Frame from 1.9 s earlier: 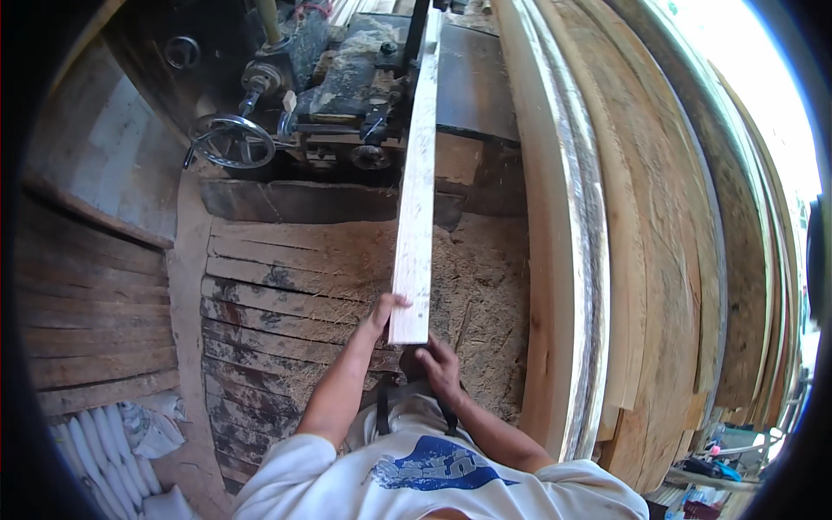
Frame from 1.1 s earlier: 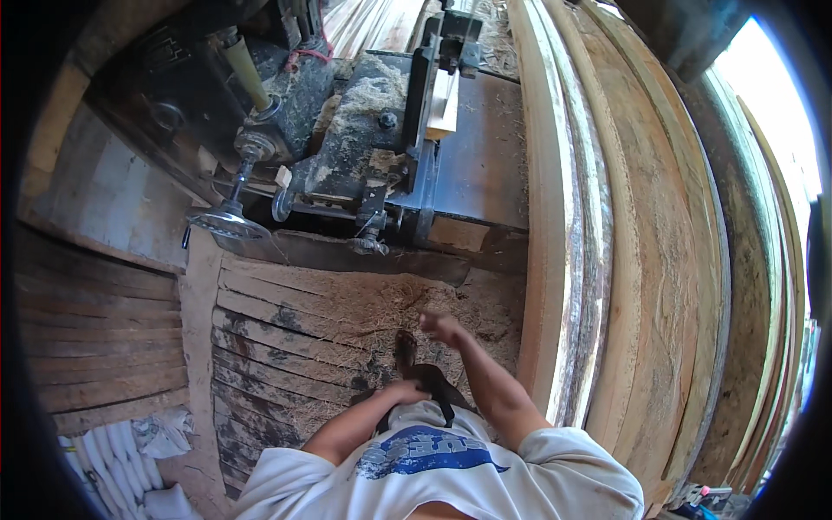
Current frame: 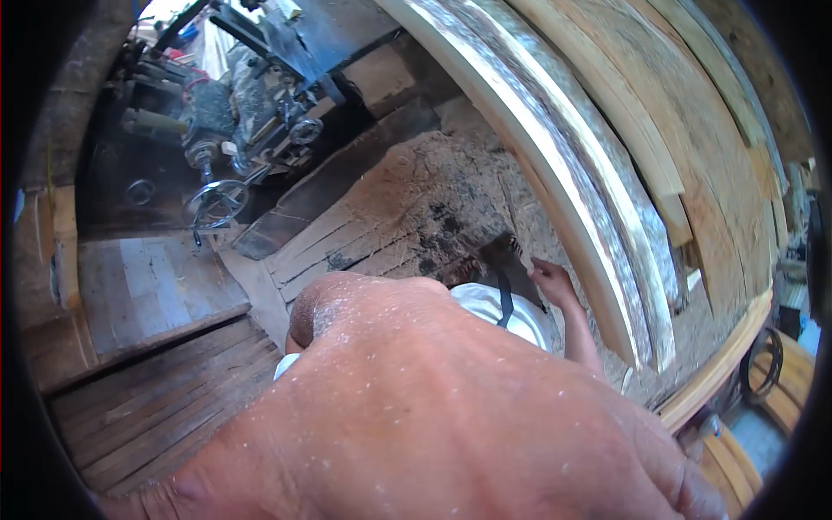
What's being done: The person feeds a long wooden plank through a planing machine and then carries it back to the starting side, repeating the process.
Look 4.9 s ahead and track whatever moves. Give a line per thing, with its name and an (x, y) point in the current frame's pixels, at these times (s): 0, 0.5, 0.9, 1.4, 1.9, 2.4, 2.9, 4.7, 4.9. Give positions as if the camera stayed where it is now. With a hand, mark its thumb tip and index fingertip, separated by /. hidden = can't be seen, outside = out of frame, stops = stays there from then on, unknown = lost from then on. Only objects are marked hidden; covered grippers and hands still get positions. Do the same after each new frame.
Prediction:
wide wooden plank with a knot: (539, 169) (576, 136) (519, 107) (458, 123) (449, 128) (428, 76) (428, 76) (512, 190) (509, 232)
left hand: outside (504, 162)/(494, 175) (495, 148)/(530, 136) (510, 265)/(528, 266) (479, 237)/(476, 249) (307, 126)/(296, 134) (281, 109)/(279, 119) (561, 376)/(544, 372) (569, 402)/(545, 400)
right hand: (530, 270)/(535, 260) (627, 340)/(645, 322) (611, 341)/(635, 316) (604, 404)/(621, 386) (597, 345)/(601, 337) (376, 175)/(375, 184) (309, 137)/(324, 134) (586, 330)/(587, 315) (587, 354)/(582, 338)

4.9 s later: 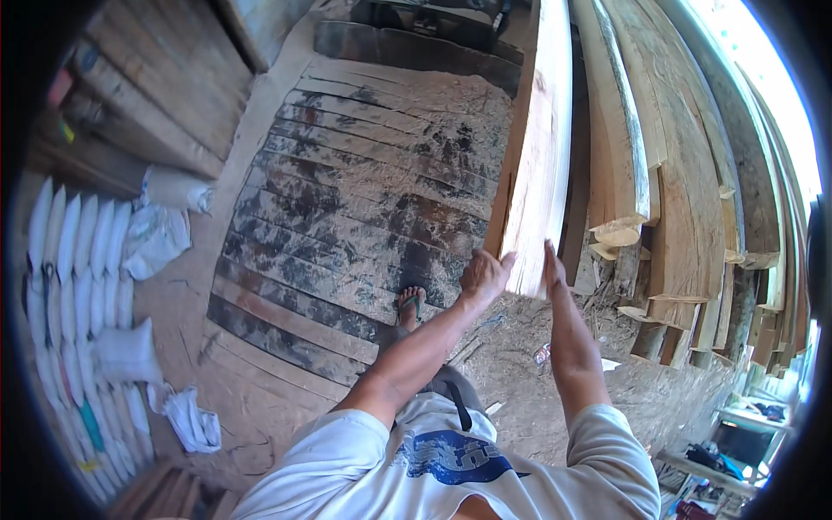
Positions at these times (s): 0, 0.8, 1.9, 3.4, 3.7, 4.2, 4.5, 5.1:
wide wooden plank with a knot: (539, 130) (481, 304) (401, 476) (444, 304) (474, 204) (510, 89) (518, 56) (529, 5)
left hand: (516, 254)/(477, 259) (387, 481)/(392, 468) outside (365, 493)/(364, 472) (386, 440)/(385, 415) (443, 281)/(438, 264) unknown
right hand: (547, 240)/(538, 246) (443, 477)/(443, 467) outside/(399, 512) (428, 467)/(423, 454) (459, 403)/(451, 392) (514, 247)/(503, 251) (534, 167)/(523, 180) (551, 76)/(553, 77)

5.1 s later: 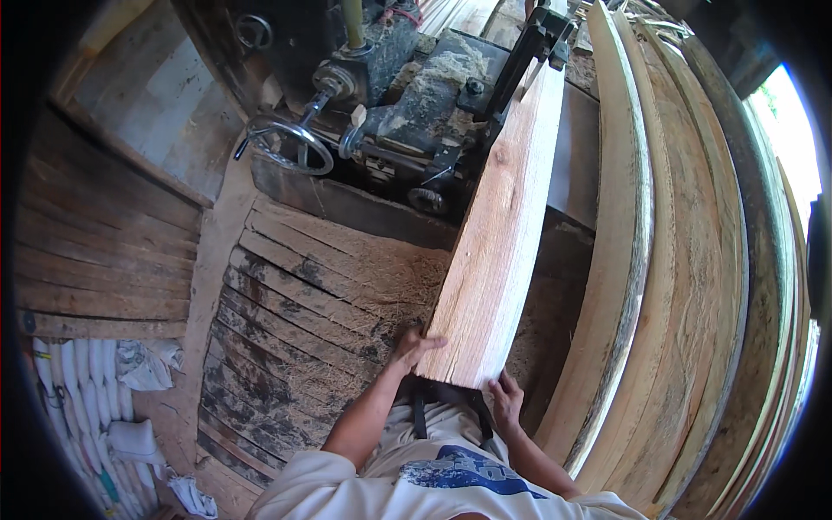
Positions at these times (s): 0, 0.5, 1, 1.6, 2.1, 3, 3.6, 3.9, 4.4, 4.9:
wide wooden plank with a knot: (507, 208) (526, 137) (547, 103) (547, 103) (487, 269) (384, 494) outside outside outside outside
left hand: (446, 342)/(446, 331) (449, 250)/(444, 263) (424, 282)/(414, 294) (452, 296)/(435, 292) (422, 437)/(419, 424) outside outside outside outside outside
right hand: (491, 385)/(500, 369) (544, 207)/(551, 205) (540, 263)/(535, 255) (538, 343)/(537, 337) (457, 425)/(458, 418) outside outside outside outside outside

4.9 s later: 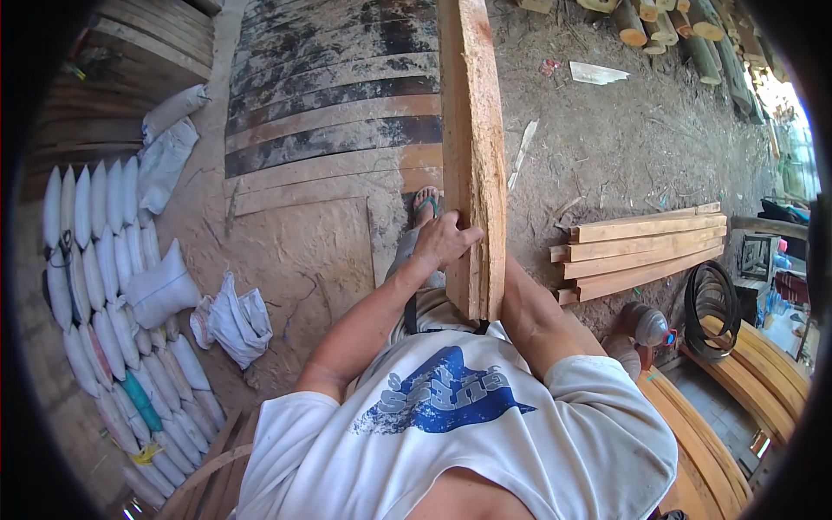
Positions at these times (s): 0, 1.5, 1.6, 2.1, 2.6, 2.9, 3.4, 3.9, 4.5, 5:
wide wooden plank with a knot: (473, 136) (419, 67) (419, 70) (409, 55) (406, 28) (407, 6) outside outside outside outside
left hand: (477, 235)/(458, 230) (432, 286)/(428, 281) (436, 291)/(430, 284) (426, 270)/(419, 262) (424, 240)/(417, 237) (422, 200)/(417, 202) (412, 109)/(410, 120) (406, 22)/(403, 37) outside outside
right hand: (485, 196)/(447, 205) (463, 190)/(459, 186) (464, 200)/(461, 193) (453, 177)/(453, 174) (450, 144)/(451, 146) (448, 110)/(448, 116) (437, 40)/(439, 52) outside outside outside

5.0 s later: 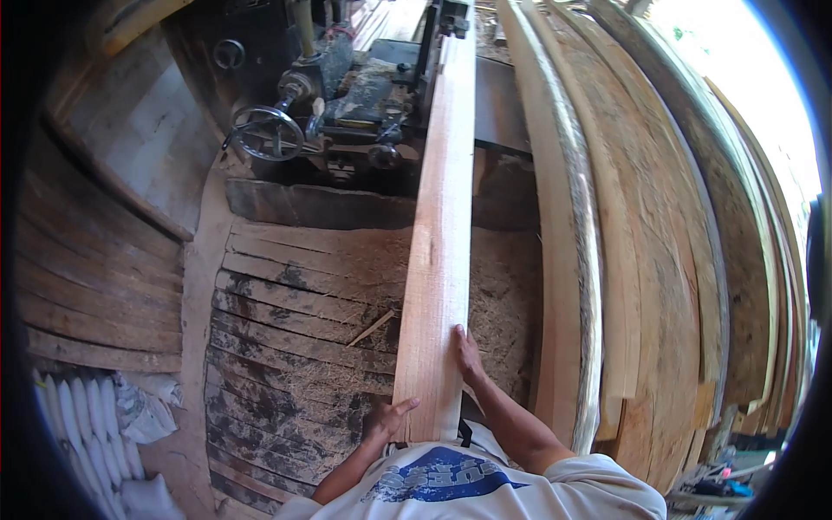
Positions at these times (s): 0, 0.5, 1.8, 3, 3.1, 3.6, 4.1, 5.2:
wide wooden plank with a knot: (442, 221) (456, 152) (459, 62) (452, 338) (445, 374) outside outside outside
left hand: (417, 402)/(410, 398) (439, 258)/(431, 272) (340, 297)/(344, 320) outside outside outside outside outside
right hand: (461, 327)/(457, 327) (475, 286)/(480, 270) (507, 278)/(512, 269) (450, 479)/(454, 468) (439, 508)/(445, 497) outside outside outside

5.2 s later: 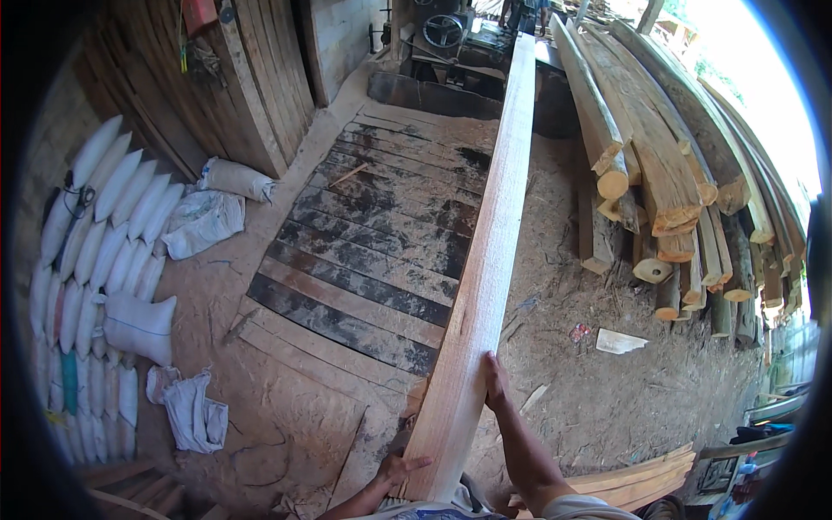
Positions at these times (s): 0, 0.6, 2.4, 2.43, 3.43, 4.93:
wide wooden plank with a knot: (493, 247) (507, 161) (526, 51) (526, 51) (526, 51) (489, 279)
left hand: (431, 461)/(423, 453) (474, 306)/(464, 314) (518, 95)/(515, 102) (519, 99)/(516, 105) (438, 168)/(436, 176) (415, 466)/(414, 465)
right hand: (491, 354)/(483, 351) (514, 219)/(510, 225) (533, 68)/(532, 69) (532, 68)/(531, 70) (538, 81)/(548, 87) (481, 345)/(483, 334)

